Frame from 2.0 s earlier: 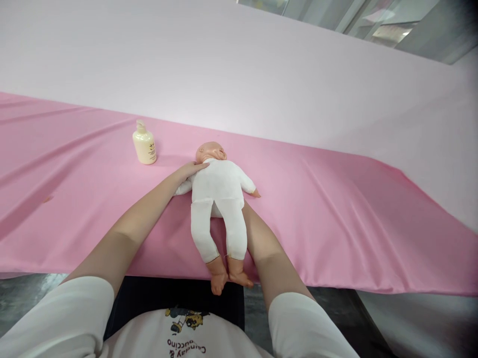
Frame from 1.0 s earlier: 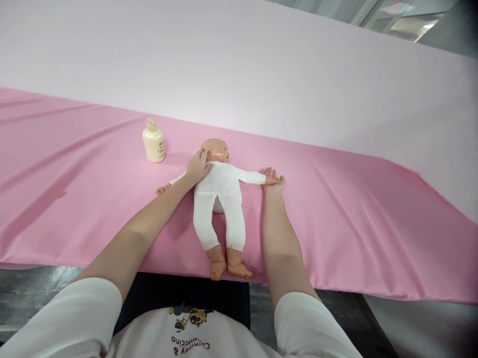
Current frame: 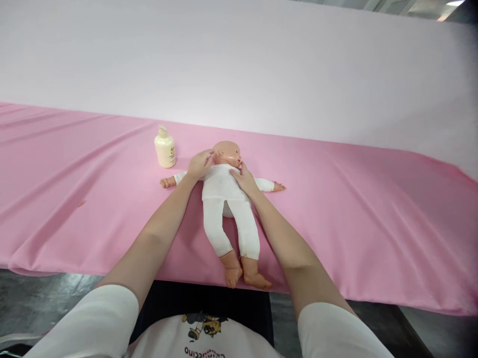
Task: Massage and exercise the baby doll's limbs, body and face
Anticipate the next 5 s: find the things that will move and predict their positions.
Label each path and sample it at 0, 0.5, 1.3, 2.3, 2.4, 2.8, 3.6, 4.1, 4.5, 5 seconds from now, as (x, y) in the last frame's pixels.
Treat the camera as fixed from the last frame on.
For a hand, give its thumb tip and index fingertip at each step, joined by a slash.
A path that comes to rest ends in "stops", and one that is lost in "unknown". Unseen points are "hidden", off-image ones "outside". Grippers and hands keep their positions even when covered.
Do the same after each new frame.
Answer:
left hand: (212, 155)/(215, 151) (159, 125)/(163, 119) (224, 147)/(226, 142) (222, 150)/(221, 142) (222, 150)/(221, 142) (221, 150)/(217, 141) (222, 151)/(221, 142) (222, 150)/(219, 141) (223, 150)/(223, 142) (223, 150)/(223, 142)
right hand: (230, 169)/(235, 164) (231, 170)/(236, 163) (230, 171)/(236, 156) (230, 149)/(233, 142) stops

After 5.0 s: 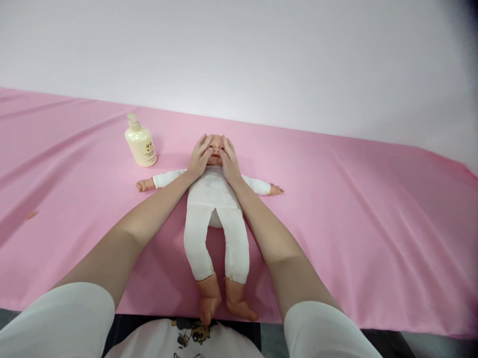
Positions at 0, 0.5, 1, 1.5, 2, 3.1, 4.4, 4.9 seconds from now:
right hand: (220, 147)/(221, 136) (220, 146)/(222, 136) (220, 146)/(223, 135) (221, 147)/(217, 137) (225, 146)/(223, 136) (227, 145)/(226, 142) (229, 145)/(226, 143) (221, 146)/(225, 140)

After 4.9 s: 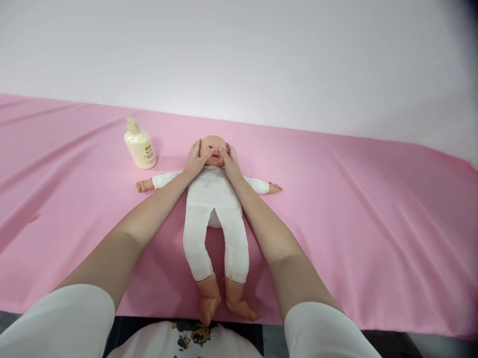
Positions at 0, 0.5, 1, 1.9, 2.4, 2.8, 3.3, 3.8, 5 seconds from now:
left hand: (212, 150)/(202, 137) (208, 147)/(202, 138) (210, 148)/(203, 138) (213, 151)/(203, 137) (210, 148)/(203, 138) (207, 146)/(203, 138) (205, 145)/(203, 138) (201, 143)/(202, 138) (214, 157)/(200, 136)
right hand: (219, 147)/(223, 141) (224, 145)/(223, 141) (216, 149)/(224, 141) (217, 149)/(224, 141) (220, 148)/(223, 141) (226, 145)/(223, 142) (227, 145)/(224, 143) (230, 145)/(223, 141) (215, 156)/(228, 141)

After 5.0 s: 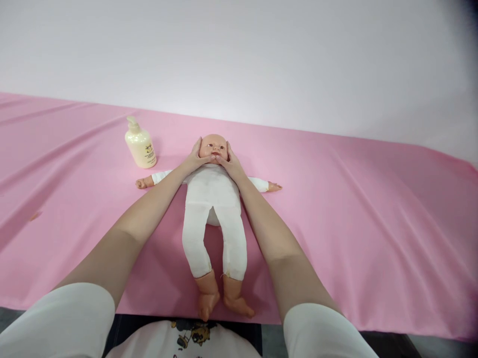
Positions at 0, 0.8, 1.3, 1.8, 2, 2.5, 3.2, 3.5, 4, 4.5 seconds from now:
left hand: (213, 156)/(200, 135) (214, 160)/(200, 134) (206, 162)/(200, 137) (207, 149)/(205, 136) (205, 159)/(201, 138) (206, 164)/(203, 136) (215, 163)/(203, 136) (213, 164)/(201, 136) (204, 162)/(201, 137) (207, 148)/(203, 137)
right hand: (214, 155)/(228, 141) (213, 162)/(230, 140) (220, 166)/(229, 142) (228, 146)/(224, 142) (226, 149)/(227, 141) (220, 165)/(229, 141) (212, 164)/(228, 139) (216, 165)/(228, 140) (224, 163)/(228, 142) (226, 148)/(227, 140)

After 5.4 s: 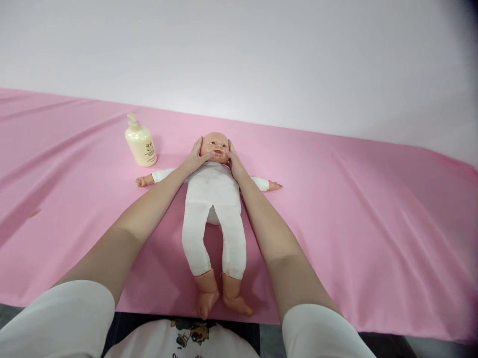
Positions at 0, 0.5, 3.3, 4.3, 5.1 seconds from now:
left hand: (213, 153)/(202, 136) (204, 138)/(203, 135) (210, 147)/(203, 133) (204, 148)/(208, 141) (136, 124)/(164, 104)

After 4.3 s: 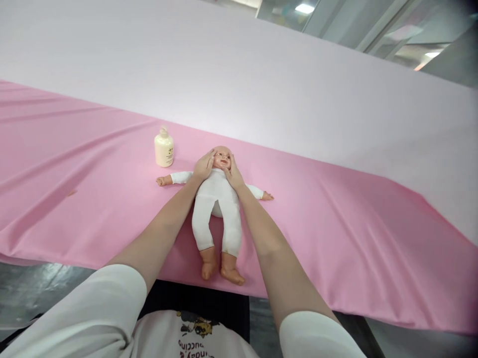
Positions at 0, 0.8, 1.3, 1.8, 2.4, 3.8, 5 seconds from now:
left hand: (216, 156)/(218, 151) (166, 131)/(188, 119) unknown
right hand: (222, 164)/(230, 152) (157, 114)/(166, 101) (159, 124)/(171, 117) (187, 138)/(198, 125) (206, 199)/(209, 200) (217, 190)/(220, 178) (208, 196)/(213, 184)

